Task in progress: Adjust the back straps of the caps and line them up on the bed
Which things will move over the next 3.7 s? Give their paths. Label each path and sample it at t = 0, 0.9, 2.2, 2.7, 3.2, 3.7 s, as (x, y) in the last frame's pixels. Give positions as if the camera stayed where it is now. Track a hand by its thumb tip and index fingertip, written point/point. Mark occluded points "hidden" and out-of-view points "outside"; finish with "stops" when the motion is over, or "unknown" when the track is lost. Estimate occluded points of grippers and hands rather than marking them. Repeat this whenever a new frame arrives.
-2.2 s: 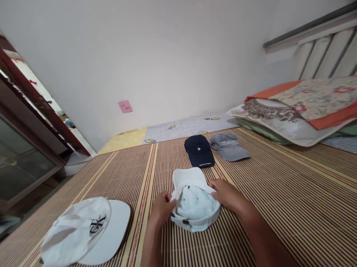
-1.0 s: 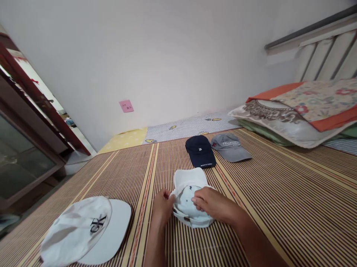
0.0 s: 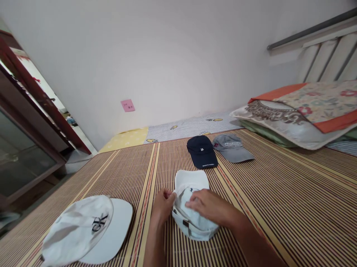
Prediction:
white cap with polo player logo: (192, 204) (196, 200) (196, 201) (194, 197) stops
left hand: (173, 193)/(171, 196) (172, 194)/(173, 191) (201, 224)/(195, 220) (178, 200)/(178, 203) (170, 204)/(177, 202) (173, 209)/(179, 205)
right hand: (188, 204)/(193, 209) (216, 191)/(213, 191) (207, 212)/(206, 209) (211, 210)/(213, 207) (211, 204)/(214, 205) (215, 203)/(213, 204)

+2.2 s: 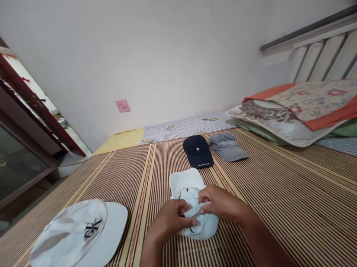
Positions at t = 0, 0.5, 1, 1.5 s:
left hand: (196, 225)/(191, 221) (173, 201)/(173, 205) (166, 206)/(172, 203) (169, 210)/(175, 206)
right hand: (203, 212)/(201, 210) (206, 210)/(208, 207) (207, 204)/(209, 205) (211, 202)/(208, 204)

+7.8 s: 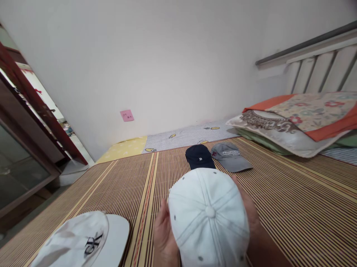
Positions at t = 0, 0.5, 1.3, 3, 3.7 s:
white cap with polo player logo: hidden (194, 221) (190, 225) hidden (170, 166)

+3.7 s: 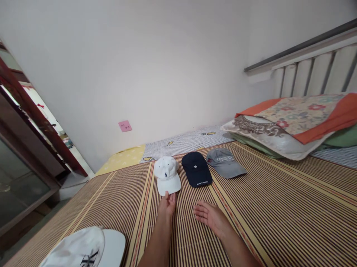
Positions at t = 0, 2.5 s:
left hand: (167, 188)/(165, 186) (218, 217)/(223, 220)

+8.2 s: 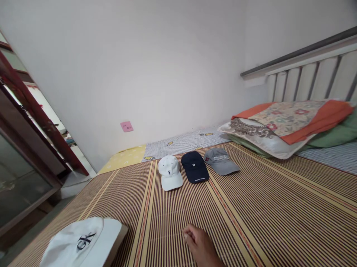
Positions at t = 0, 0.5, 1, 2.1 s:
white cap with CK logo: hidden hidden (142, 210) (189, 204)
right hand: (185, 235)/(184, 239) (187, 235)/(184, 239) (185, 230)/(185, 234) (210, 200)/(207, 203)

